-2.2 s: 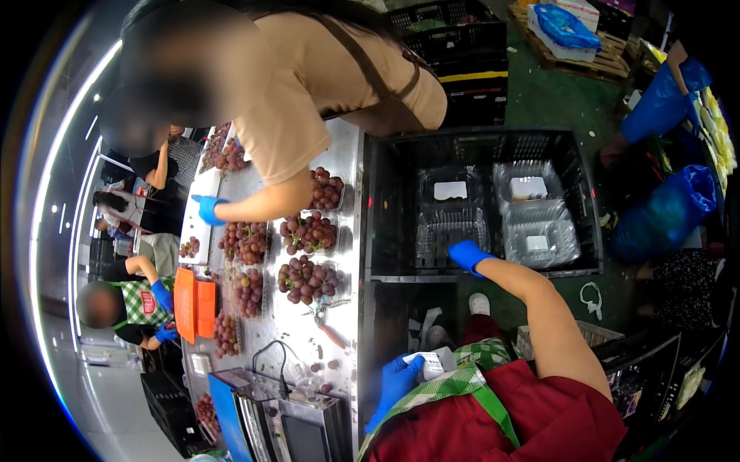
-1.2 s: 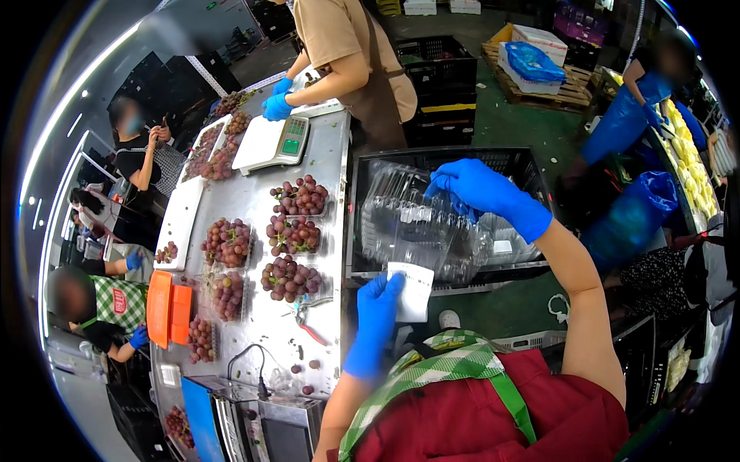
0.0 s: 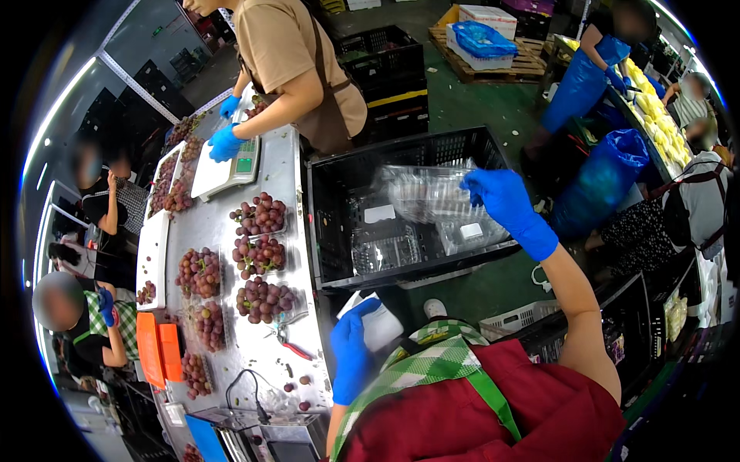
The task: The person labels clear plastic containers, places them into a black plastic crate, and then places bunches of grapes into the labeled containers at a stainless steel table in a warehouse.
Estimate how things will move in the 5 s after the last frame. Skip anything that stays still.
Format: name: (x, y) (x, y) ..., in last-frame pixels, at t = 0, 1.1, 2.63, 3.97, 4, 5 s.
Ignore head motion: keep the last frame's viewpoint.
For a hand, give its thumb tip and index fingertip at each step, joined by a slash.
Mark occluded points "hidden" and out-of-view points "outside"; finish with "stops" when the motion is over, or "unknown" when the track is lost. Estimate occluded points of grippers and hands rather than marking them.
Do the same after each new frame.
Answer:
clear plastic clamshell container: (430, 194) (460, 206) stops
white label backing sheet: (372, 321) (390, 309) (364, 327) (397, 330) (394, 330) hidden
printed sticker label: hidden hidden (364, 327) (352, 281) (351, 282) (373, 296)
left hand: (356, 315)/(373, 307) (383, 310)/(386, 305) (381, 325)/(377, 299) (379, 307)/(376, 299) (378, 306)/(374, 297) (364, 305)/(357, 290)
right hand: (472, 189)/(469, 186) (381, 282)/(373, 270) (352, 270)/(342, 268) (364, 262)/(357, 245) (364, 263)/(357, 246) (376, 290)/(365, 290)

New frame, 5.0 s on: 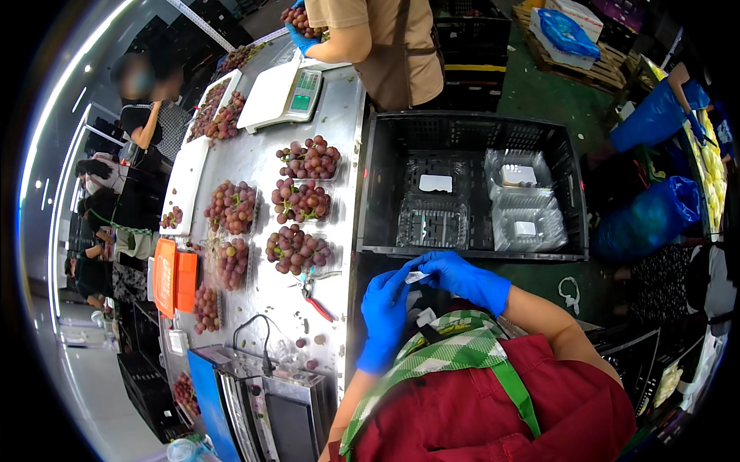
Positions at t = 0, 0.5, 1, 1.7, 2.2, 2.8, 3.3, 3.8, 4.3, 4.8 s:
printed sticker label: (417, 277) (418, 276) (415, 279) (406, 279) (408, 271) (412, 269) (412, 244) (401, 271) (400, 277) (395, 285)
left hand: (406, 285)/(404, 269) (413, 296)/(404, 269) (410, 288)/(406, 281) (398, 284)/(396, 279) (410, 277)/(408, 263) (403, 273)/(404, 271) (393, 283)/(402, 280) (401, 273)/(413, 277) (395, 280)/(409, 284) (389, 290)/(400, 293)
right hand: (421, 271)/(409, 268) (423, 269)/(411, 265) (423, 266)/(413, 268) (413, 265)/(413, 270) (418, 267)/(416, 279) (419, 271)/(411, 287) (426, 246)/(426, 237) (425, 282)/(411, 277) (442, 246)/(445, 237) (445, 245)/(447, 244)

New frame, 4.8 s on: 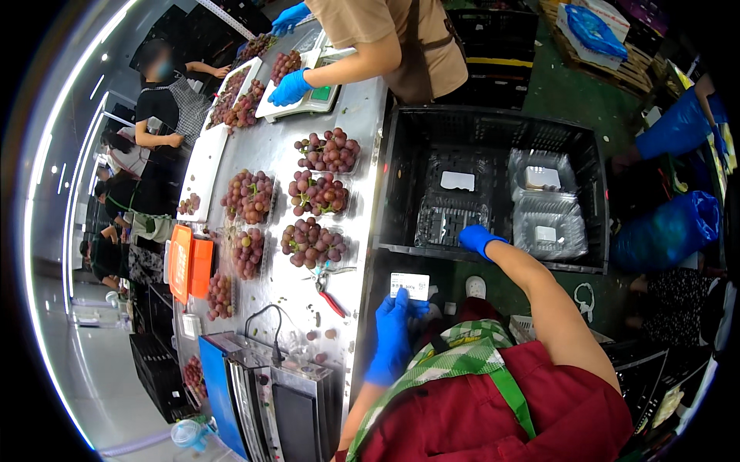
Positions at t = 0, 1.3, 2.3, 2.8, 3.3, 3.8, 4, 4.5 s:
clear plastic clamshell container: (456, 202) (459, 237) (488, 208) (534, 205) (501, 222) (496, 230) (494, 233) (497, 213)
printed sticker label: (409, 286) (446, 268) (457, 256) (519, 235) (487, 262) (484, 270) (483, 273) (458, 254)
left hand: (403, 292)/(414, 295) (436, 272)/(447, 274) (449, 268)/(454, 295) (486, 283)/(492, 274) (479, 268)/(478, 261) (469, 272)/(482, 260) (461, 280)/(473, 272) (453, 263)/(457, 253)
right hand: (465, 244)/(467, 242) (498, 196)/(495, 217) (566, 200)/(560, 204) (579, 215)/(573, 215) (556, 224)/(547, 225) (539, 227)/(535, 229) (537, 219)/(536, 222) (546, 204)/(540, 219)

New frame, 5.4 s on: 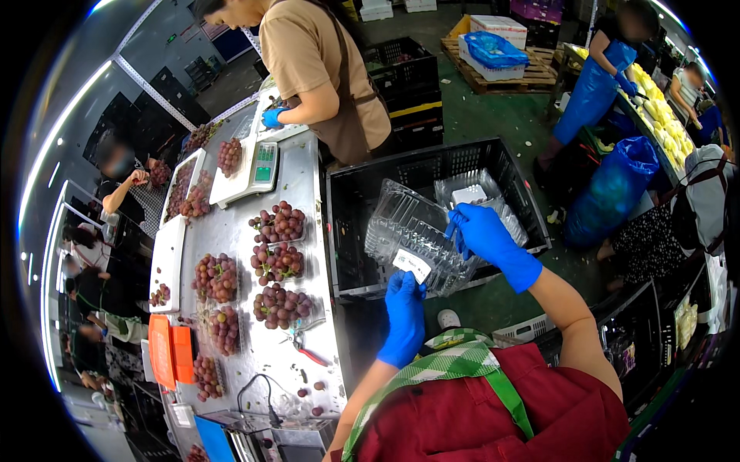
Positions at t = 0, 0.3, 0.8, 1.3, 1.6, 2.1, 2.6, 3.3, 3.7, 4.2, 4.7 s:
clear plastic clamshell container: (421, 236) (421, 236) (472, 188) (478, 218) hidden hidden hidden hidden hidden hidden hidden
stack of clear plastic containers: (479, 203) (479, 203) (479, 203) (479, 215) (477, 212) (461, 206) (305, 281) outside outside outside outside
printed sticker label: (412, 266) (413, 267) (471, 201) hidden hidden hidden hidden hidden hidden hidden hidden
left hand: (409, 274)/(411, 271) (412, 268)/(412, 271) (426, 283)/(423, 284) (398, 328)/(397, 329) (440, 260)/(440, 256) (454, 236)/(468, 243) (322, 282)/(342, 263) unknown
right hand: (454, 213)/(453, 229) (453, 225)/(455, 237) (505, 204)/(503, 204) (506, 255)/(503, 252) (499, 260)/(501, 258) (484, 251)/(488, 242) (416, 308)/(410, 296) outside outside outside outside

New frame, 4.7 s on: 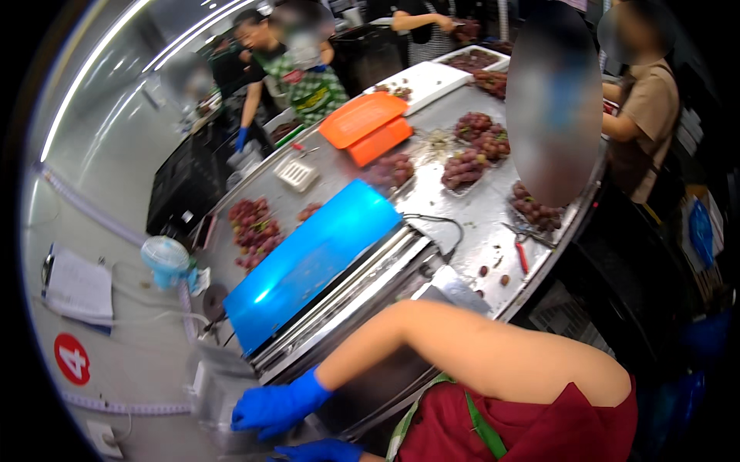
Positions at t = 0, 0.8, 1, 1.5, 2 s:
clear tray of red grapes: hidden (529, 215) (529, 216) (448, 187) (298, 267)
left hand: (272, 447)/(261, 455) (520, 184)/(511, 190) (517, 190)/(510, 202) (408, 175)/(409, 195) (257, 271)/(272, 270)
right hand: (266, 433)/(242, 427) (544, 229)/(547, 239) (545, 226)/(547, 232) (479, 167)/(474, 171) (307, 231)/(300, 217)

